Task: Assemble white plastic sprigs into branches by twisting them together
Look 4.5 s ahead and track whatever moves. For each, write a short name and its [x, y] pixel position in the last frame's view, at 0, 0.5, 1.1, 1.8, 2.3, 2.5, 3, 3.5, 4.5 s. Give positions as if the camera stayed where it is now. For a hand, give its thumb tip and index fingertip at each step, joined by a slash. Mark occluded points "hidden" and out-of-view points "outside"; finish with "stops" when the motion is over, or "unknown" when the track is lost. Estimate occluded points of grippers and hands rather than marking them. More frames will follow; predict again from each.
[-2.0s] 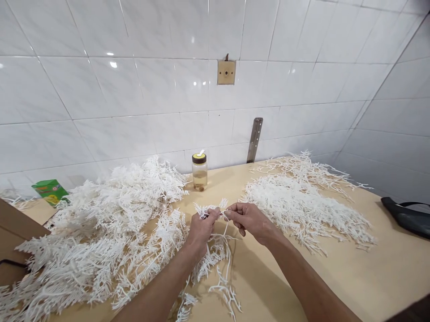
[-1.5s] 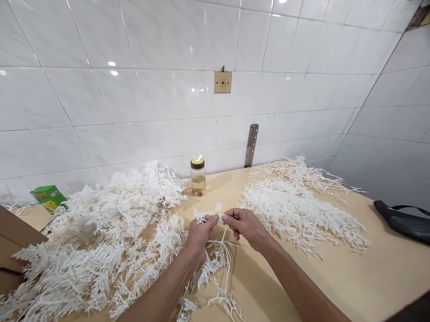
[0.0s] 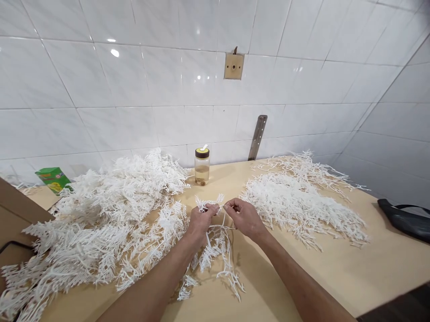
right hand: [225, 206]/[226, 212] [240, 200]/[239, 200] [223, 209]/[223, 209] [229, 206]/[228, 211] [250, 202]/[248, 204] [255, 198]/[253, 194] [220, 208]/[220, 215] [220, 208]/[223, 216] [254, 201]/[253, 200]

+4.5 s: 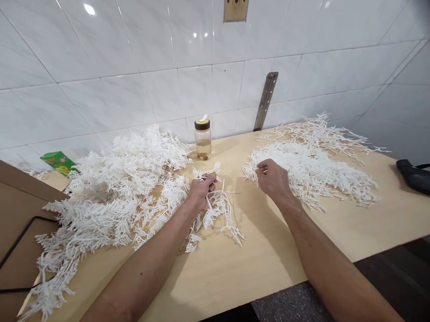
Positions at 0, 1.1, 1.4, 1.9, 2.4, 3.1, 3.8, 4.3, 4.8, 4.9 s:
white plastic branch with sprigs: [216, 201] [213, 208] [216, 204] [218, 209] [219, 204] [216, 208] [214, 205] [216, 208] [212, 209] [212, 211]
left hand: [219, 172]/[214, 181] [215, 172]/[211, 182] [222, 174]/[217, 181] [229, 181]/[222, 185] [221, 173]/[216, 181] [222, 175]/[215, 184] [221, 173]/[216, 180] [222, 173]/[218, 182] [219, 175]/[214, 180] [223, 178]/[221, 182]
right hand: [257, 170]/[256, 169] [217, 188]/[216, 194] [244, 167]/[246, 170] [238, 170]/[236, 176] [224, 180]/[225, 185] [224, 182]/[222, 187] [254, 167]/[253, 166] [225, 183]/[225, 189] [222, 187]/[222, 194] [237, 174]/[237, 176]

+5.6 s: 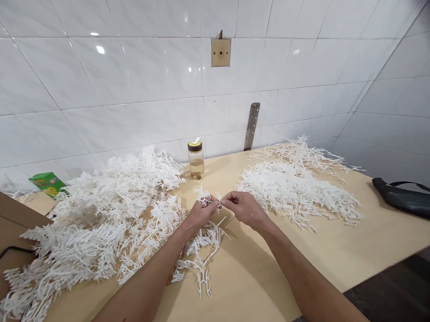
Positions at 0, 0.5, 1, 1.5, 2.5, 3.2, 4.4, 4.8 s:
white plastic branch with sprigs: [208, 237] [210, 237] [208, 232] [210, 240] [212, 243] [212, 251] [213, 239] [215, 238]
left hand: [220, 202]/[219, 209] [220, 200]/[218, 209] [211, 198]/[210, 204] [225, 207]/[225, 212] [228, 207]/[227, 215] [234, 214]/[231, 228] [223, 199]/[217, 209] [224, 200]/[219, 208]
right hand: [223, 202]/[224, 206] [220, 204]/[224, 208] [213, 210]/[211, 216] [227, 193]/[226, 202] [250, 185]/[253, 186] [218, 202]/[222, 209] [226, 194]/[225, 194] [225, 197]/[224, 199]

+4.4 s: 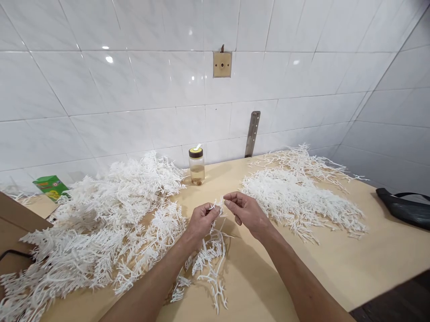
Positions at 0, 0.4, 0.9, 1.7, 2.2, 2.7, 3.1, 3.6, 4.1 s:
left hand: [223, 207]/[216, 217] [224, 208]/[218, 216] [222, 206]/[219, 210] [225, 210]/[216, 218] [221, 208]/[216, 214] [223, 212]/[218, 219] [220, 206]/[216, 214] [219, 207]/[216, 213] [215, 213]/[213, 220]
right hand: [226, 201]/[225, 201] [225, 205]/[224, 207] [226, 204]/[226, 210] [245, 193]/[243, 198] [220, 207]/[219, 211] [236, 201]/[234, 206] [226, 202]/[223, 208] [220, 210]/[222, 216] [222, 215]/[221, 221]

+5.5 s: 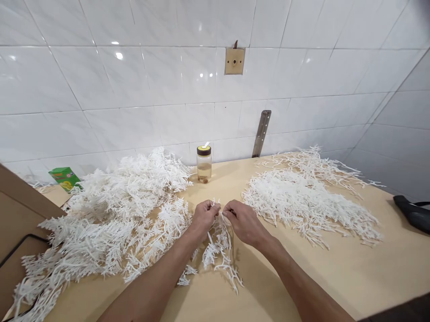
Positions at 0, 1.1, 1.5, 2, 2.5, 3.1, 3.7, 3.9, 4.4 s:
white plastic branch with sprigs: [219, 241] [221, 234] [230, 231] [223, 219] [227, 215] [223, 211] [219, 206] [214, 201] [216, 200]
left hand: [221, 203]/[215, 211] [221, 197]/[221, 203] [217, 191]/[230, 208] [225, 197]/[226, 208] [220, 219]/[204, 222] [213, 208]/[207, 213] [218, 205]/[215, 202] [215, 200]/[212, 197] [214, 199]/[214, 193]
right hand: [226, 211]/[227, 219] [221, 213]/[226, 224] [237, 198]/[239, 208] [226, 208]/[231, 198] [229, 208]/[235, 205] [228, 209]/[232, 208] [226, 209]/[224, 203] [239, 187]/[240, 185] [220, 195]/[223, 200]

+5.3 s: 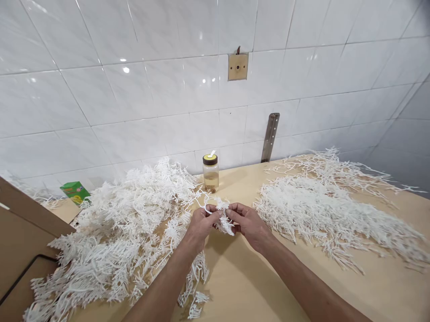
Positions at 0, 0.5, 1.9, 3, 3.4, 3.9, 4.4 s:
white plastic branch with sprigs: [220, 215] [213, 212] [218, 214] [217, 212] stops

